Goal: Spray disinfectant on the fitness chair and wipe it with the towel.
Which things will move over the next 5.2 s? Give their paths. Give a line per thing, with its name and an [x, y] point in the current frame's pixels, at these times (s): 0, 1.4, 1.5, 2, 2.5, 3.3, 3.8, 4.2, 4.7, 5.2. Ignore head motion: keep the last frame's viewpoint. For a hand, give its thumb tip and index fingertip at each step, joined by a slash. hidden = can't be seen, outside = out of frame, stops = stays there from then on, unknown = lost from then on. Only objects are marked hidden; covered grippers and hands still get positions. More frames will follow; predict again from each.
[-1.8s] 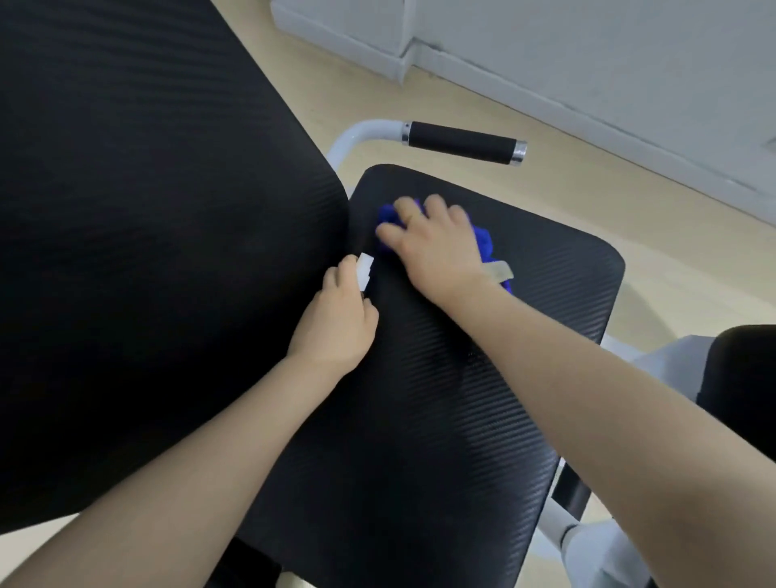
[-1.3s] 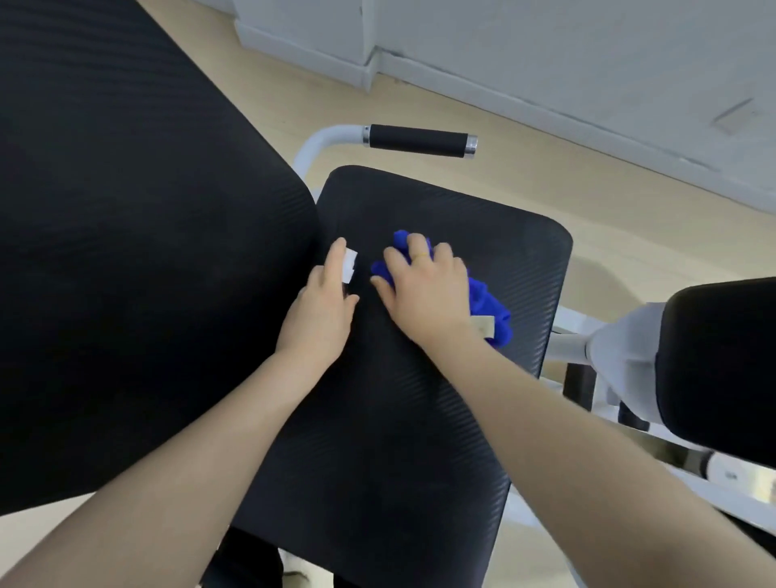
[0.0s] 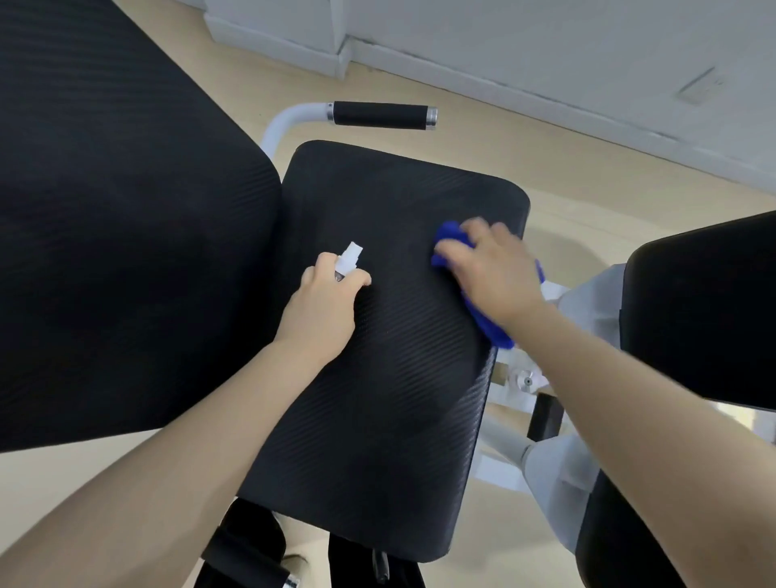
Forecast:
blue towel: [483, 281] [384, 232] [374, 214] [358, 199] [395, 211] [463, 274] [459, 300] [460, 350] [426, 407] [390, 349]
small clear spray bottle: [338, 276] [282, 223] [285, 222] [285, 229] [295, 233] [326, 287] [311, 312] [290, 373] [295, 404] [281, 307]
left hand: [339, 293]/[361, 275] [301, 249]/[297, 180] [297, 242]/[266, 169] [301, 233]/[270, 191] [306, 240]/[289, 197] [331, 304]/[348, 280] [320, 334]/[338, 289] [305, 374]/[303, 305] [304, 407]/[323, 343] [298, 306]/[284, 257]
right hand: [451, 260]/[447, 251] [333, 216]/[325, 188] [367, 191]/[349, 166] [344, 168]/[319, 157] [376, 198]/[358, 192] [441, 289]/[440, 266] [445, 307]/[438, 286] [460, 360]/[445, 337] [424, 428]/[403, 402] [350, 371]/[322, 353]

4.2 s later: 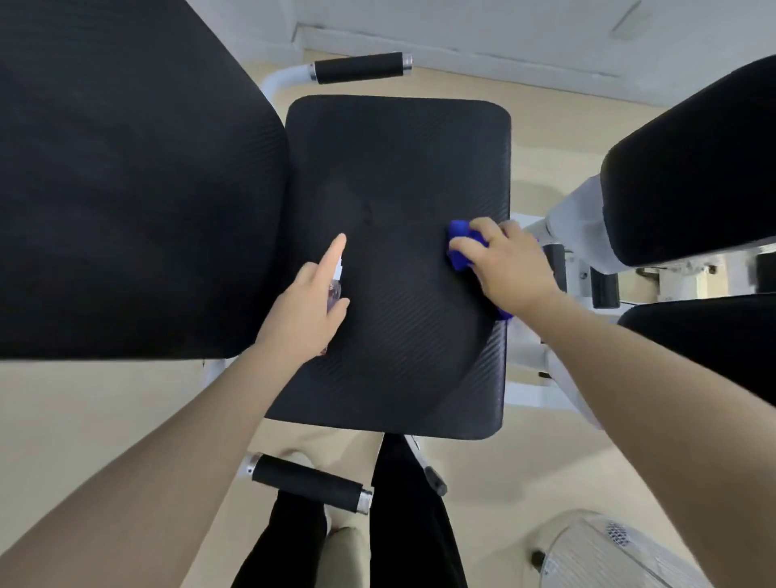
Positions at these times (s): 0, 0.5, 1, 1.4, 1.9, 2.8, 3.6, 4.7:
blue towel: [475, 257] [456, 311] [413, 269] [390, 233] [415, 188] [427, 92] [377, 65] [343, 75]
small clear spray bottle: [332, 293] [346, 312] [314, 233] [297, 205] [329, 164] [340, 67] [318, 43] [293, 72]
left hand: [345, 294]/[334, 228] [355, 313]/[362, 250] [330, 228]/[309, 187] [310, 201]/[282, 149] [342, 153]/[327, 87] [338, 61]/[340, 33] [321, 33]/outside [303, 52]/[288, 45]
right hand: [477, 266]/[460, 247] [457, 331]/[435, 311] [380, 297]/[352, 284] [353, 269]/[332, 250] [386, 217]/[367, 196] [419, 55]/[412, 42] [386, 51]/[381, 31] [335, 58]/[339, 47]

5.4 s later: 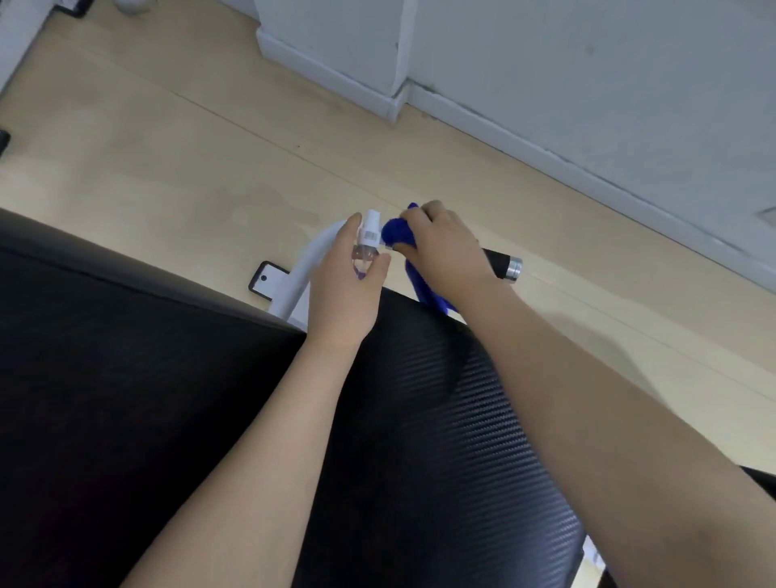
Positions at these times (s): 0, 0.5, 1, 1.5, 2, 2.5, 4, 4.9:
blue towel: [416, 255] [493, 286] [476, 260] [470, 263] [465, 240] [475, 273] outside outside
small clear spray bottle: [364, 257] [371, 252] [374, 251] [357, 231] [353, 238] [378, 260] outside outside
left hand: [380, 249]/[361, 209] [389, 248]/[394, 240] [393, 242]/[398, 229] [373, 217]/[381, 204] [371, 230]/[375, 217] [392, 252]/[386, 223] outside outside
right hand: [401, 235]/[410, 211] [514, 249]/[507, 255] [462, 263]/[478, 232] [477, 202]/[476, 197] [409, 243]/[406, 220] [473, 271]/[518, 258] outside outside

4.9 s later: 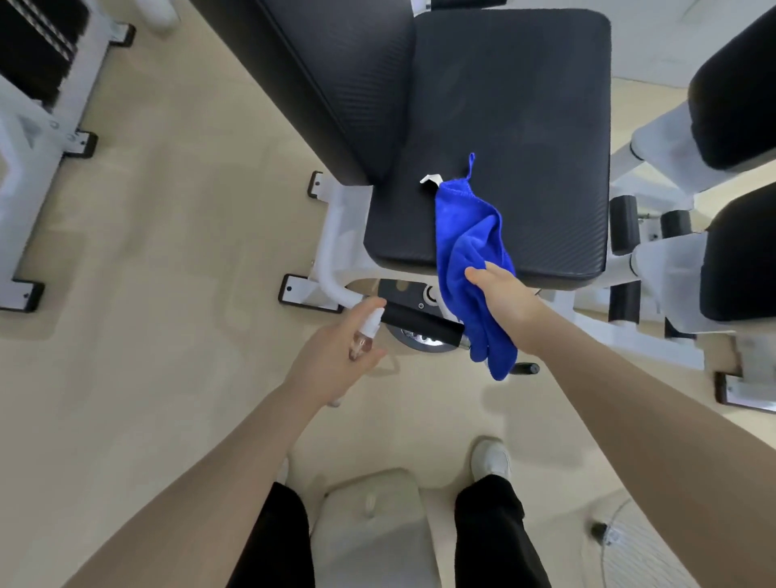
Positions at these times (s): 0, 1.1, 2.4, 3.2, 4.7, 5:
blue towel: [473, 267] [440, 384] [531, 315] [409, 318] [427, 322] [432, 336]
small clear spray bottle: [361, 344] [413, 323] [375, 335] [322, 324] [351, 331] [363, 322]
left hand: [382, 345]/[390, 300] [400, 273]/[399, 242] [382, 331]/[384, 301] [332, 321]/[327, 279] [366, 323]/[363, 282] [374, 316]/[378, 277]
right hand: [470, 267]/[460, 282] [408, 353]/[406, 347] [555, 273]/[552, 280] [371, 324]/[389, 297] [397, 318]/[398, 301] [437, 330]/[434, 320]

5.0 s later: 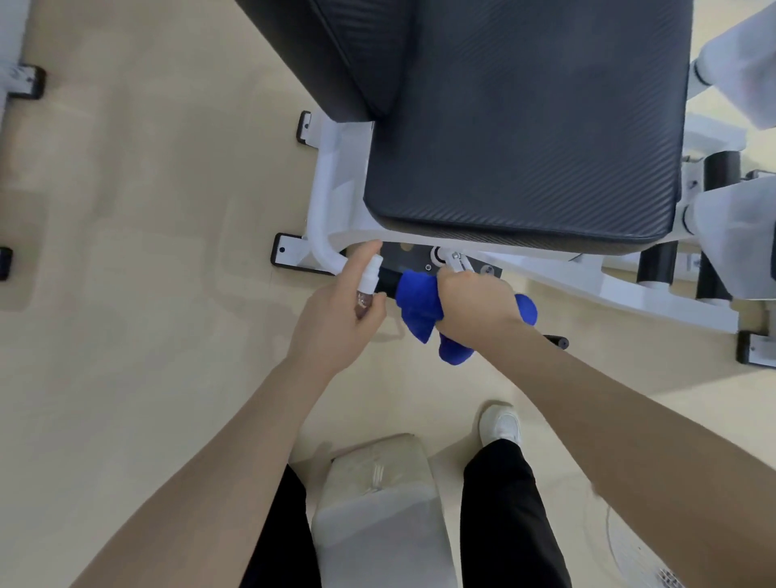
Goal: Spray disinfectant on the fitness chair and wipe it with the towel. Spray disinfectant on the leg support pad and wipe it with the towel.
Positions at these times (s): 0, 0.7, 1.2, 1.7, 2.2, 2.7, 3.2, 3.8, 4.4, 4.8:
blue towel: [446, 310] [460, 309] [437, 298] [536, 246] [557, 229] outside outside outside outside outside
small clear spray bottle: [364, 299] [378, 294] [323, 281] [426, 249] [520, 237] [742, 248] outside outside outside [762, 114]
left hand: [377, 291]/[381, 242] [394, 285]/[399, 232] [340, 275]/[325, 206] [444, 239]/[431, 165] [534, 230]/[552, 139] [770, 246]/outside outside outside outside outside
right hand: [452, 304]/[448, 291] [484, 317]/[475, 296] [357, 276]/[370, 257] [564, 213]/[569, 184] [573, 262]/[549, 220] outside outside outside outside outside

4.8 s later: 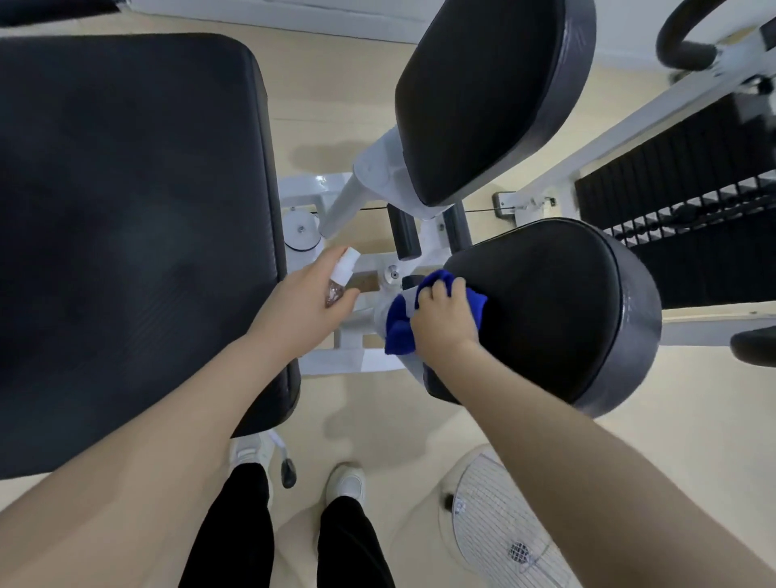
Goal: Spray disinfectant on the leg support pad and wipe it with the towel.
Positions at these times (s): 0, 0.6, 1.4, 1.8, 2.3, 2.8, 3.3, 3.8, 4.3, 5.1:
blue towel: [427, 313] [432, 339] [521, 257] [455, 343] [477, 352] [533, 324] [523, 263] [555, 301] [549, 273] [494, 272]
small clear spray bottle: [335, 289] [337, 305] [360, 328] [369, 352] [395, 383] [411, 362] [385, 352] [422, 305] [461, 170] [450, 181]
black oval leg support pad: [548, 315] [545, 324] [518, 268] [524, 262] [501, 235] [482, 215] [513, 269] [508, 281] [473, 218] [488, 224]
left hand: [357, 282]/[353, 247] [361, 298]/[357, 255] [389, 321]/[381, 279] [391, 343]/[389, 307] [415, 373]/[409, 338] [436, 355]/[428, 314] [413, 340]/[407, 303] [461, 304]/[452, 254] [514, 212]/[543, 154] [515, 180]/[533, 149]
right hand: [425, 332]/[430, 304] [427, 351]/[429, 334] [507, 279]/[509, 246] [442, 367]/[447, 333] [467, 382]/[463, 366] [530, 343]/[510, 314] [492, 291]/[484, 253] [541, 316]/[532, 307] [546, 279]/[523, 277] [495, 280]/[468, 247]

